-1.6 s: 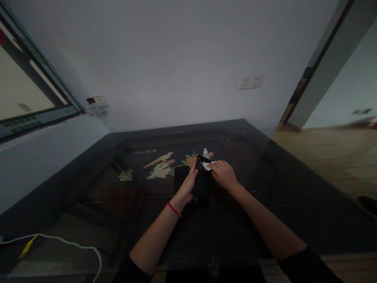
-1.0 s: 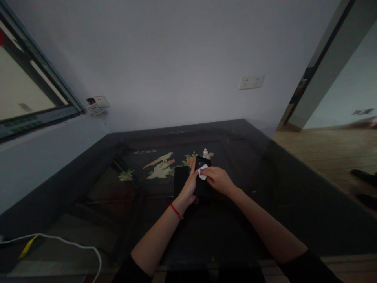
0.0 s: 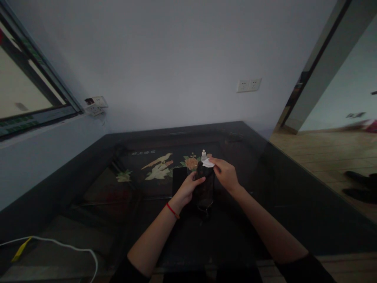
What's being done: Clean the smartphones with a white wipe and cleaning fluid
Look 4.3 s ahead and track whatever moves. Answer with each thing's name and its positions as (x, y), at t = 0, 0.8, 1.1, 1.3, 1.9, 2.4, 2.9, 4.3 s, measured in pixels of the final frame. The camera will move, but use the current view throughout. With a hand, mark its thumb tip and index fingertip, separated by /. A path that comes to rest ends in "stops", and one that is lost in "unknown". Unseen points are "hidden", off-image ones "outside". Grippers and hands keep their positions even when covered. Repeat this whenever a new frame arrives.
black phone case with charm strap: (204, 185) (205, 189) (203, 188) (195, 180) (197, 176) (197, 179) stops
white wipe: (208, 163) (203, 163) (196, 169) (191, 177) (204, 173) (195, 177) (203, 173) (204, 172)
left hand: (207, 178)/(204, 174) (200, 171)/(211, 174) (199, 172)/(208, 176) (190, 169)/(201, 172) (188, 166)/(200, 166) (192, 168)/(199, 168) stops
right hand: (215, 166)/(207, 161) (208, 168)/(202, 163) (203, 174)/(194, 170) (198, 182)/(188, 179) (211, 177)/(202, 173) (201, 183)/(193, 177) (211, 177)/(202, 173) (209, 177)/(202, 174)

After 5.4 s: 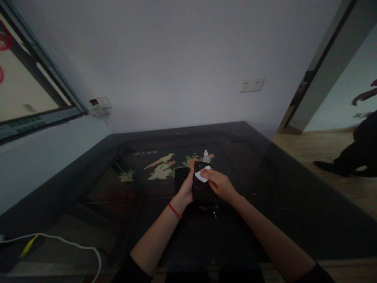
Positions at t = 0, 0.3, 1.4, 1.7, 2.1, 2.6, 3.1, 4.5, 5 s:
black phone case with charm strap: (203, 183) (202, 181) (191, 174) (192, 173) (205, 179) (211, 188) (210, 191) (201, 180) (220, 178)
white wipe: (203, 175) (204, 174) (194, 190) (204, 178) (212, 165) (215, 162) (203, 175) (214, 177) (226, 174)
left hand: (196, 169)/(207, 172) (194, 168)/(205, 169) (187, 170)/(190, 166) (187, 170)/(193, 167) (199, 171)/(198, 164) (209, 177)/(210, 167) (206, 176)/(211, 181) (193, 169)/(188, 161) (196, 169)/(194, 161)
right hand: (210, 180)/(199, 174) (210, 180)/(200, 174) (202, 198)/(190, 194) (211, 183)/(201, 176) (216, 169)/(212, 162) (219, 165)/(214, 164) (211, 179)/(200, 176) (214, 173)/(210, 171) (223, 171)/(223, 168)

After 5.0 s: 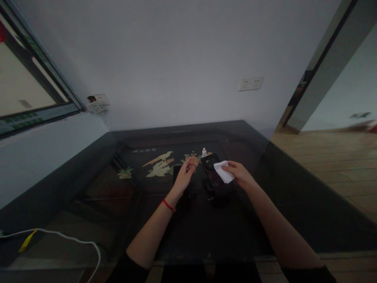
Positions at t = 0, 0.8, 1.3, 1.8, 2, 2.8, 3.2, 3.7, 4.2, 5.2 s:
black phone case with charm strap: (216, 175) (230, 175) (225, 170) stops
blue smartphone with round camera: (179, 179) (183, 181) (183, 180) (199, 185) (200, 188) (196, 175) (191, 175) (194, 180) (197, 186) (188, 177)
white wipe: (224, 171) (233, 170) (223, 168) (205, 165) (202, 168) (190, 188) (200, 182) (200, 180) (205, 168) (195, 190)
left hand: (194, 167)/(192, 159) (185, 182)/(176, 178) (185, 178)/(179, 169) (197, 177)/(201, 175) (194, 173)/(204, 173) (183, 168)/(197, 171) (182, 169)/(193, 168) (188, 171)/(198, 171) (192, 172)/(202, 172) (182, 171)/(190, 170)
right hand: (221, 169)/(220, 166) (236, 167)/(234, 165) (224, 164)/(223, 164) (211, 168)/(202, 163) (207, 174)/(197, 169) (195, 198)/(183, 192) (205, 189)/(194, 186) (204, 188)/(193, 185) (210, 173)/(200, 169) (198, 199)/(188, 195)

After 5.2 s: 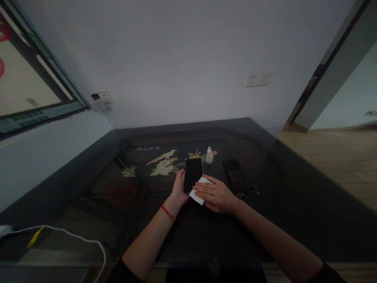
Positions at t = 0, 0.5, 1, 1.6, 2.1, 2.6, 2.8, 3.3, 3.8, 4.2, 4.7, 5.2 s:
blue smartphone with round camera: (193, 177) (201, 181) (203, 187) (195, 176) (198, 179) (201, 183) (198, 176) (207, 183) (207, 191) (197, 175) (190, 172) (200, 173)
white wipe: (200, 191) (210, 168) (203, 176) (203, 187) (201, 182) (212, 164) (202, 179) (217, 160) (208, 167) (194, 193) (201, 190) (212, 175)
left hand: (186, 170)/(195, 169) (195, 172)/(206, 172) (196, 173)/(205, 172) (190, 170)/(196, 170) unknown
right hand: (204, 200)/(193, 195) (216, 174)/(207, 169) (208, 183)/(197, 178) (207, 195)/(197, 191) (210, 191)/(199, 182) (219, 173)/(210, 164) (211, 186)/(200, 178) (222, 163)/(215, 160) (211, 173)/(204, 172) (199, 201)/(189, 198) (208, 197)/(197, 194) (212, 171)/(208, 173)

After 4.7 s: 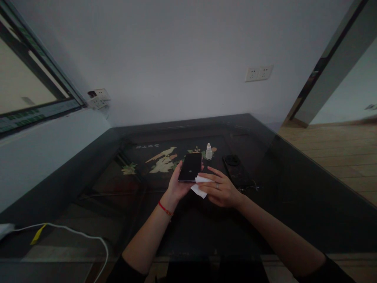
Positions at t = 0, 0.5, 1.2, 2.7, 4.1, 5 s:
blue smartphone with round camera: (190, 168) (200, 170) (194, 175) (192, 174) (201, 182) (208, 187)
white wipe: (201, 186) (212, 171) (191, 192) (194, 189) (205, 169) (207, 166)
left hand: (184, 162)/(199, 162) (198, 170)/(194, 160) (184, 164)/(207, 169) (182, 162)/(199, 161) (195, 167)/(204, 168) (212, 190)/(209, 170)
right hand: (208, 193)/(197, 190) (213, 167)/(208, 169) (199, 200)/(185, 196) (203, 192)/(190, 190) (213, 173)/(204, 167) (213, 175)/(201, 170)

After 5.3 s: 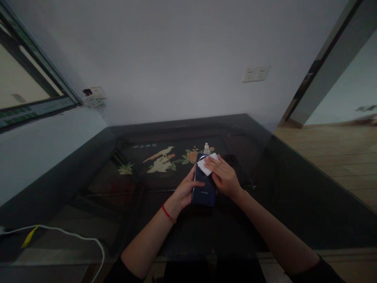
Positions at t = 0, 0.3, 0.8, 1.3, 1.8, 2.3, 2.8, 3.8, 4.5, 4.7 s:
black phone case with charm strap: (237, 169) (237, 169) (237, 169) (237, 169) (237, 169) (237, 169) (238, 171) (199, 179) (203, 189) (210, 177)
blue smartphone with round camera: (204, 180) (203, 177) (206, 186) (196, 175) (194, 174) (194, 175) (193, 173) (188, 173) (196, 173) (207, 170)
white wipe: (208, 164) (209, 165) (210, 159) (212, 171) (230, 159) (217, 170) (221, 168) stops
left hand: (206, 185)/(202, 162) (204, 182)/(199, 160) (207, 188)/(204, 166) (192, 175)/(199, 167) (192, 171)/(201, 163) (189, 165)/(198, 164) (187, 163)/(196, 164) (190, 164)/(190, 161) (202, 167)/(194, 156) (199, 160)/(195, 153)
right hand: (213, 173)/(201, 167) (214, 174)/(202, 169) (215, 167)/(204, 161) (214, 177)/(204, 174) (230, 157)/(228, 153) (224, 166)/(221, 158) (235, 168)/(236, 157) (203, 174)/(206, 161) (205, 168)/(203, 162) (209, 170)/(210, 159)

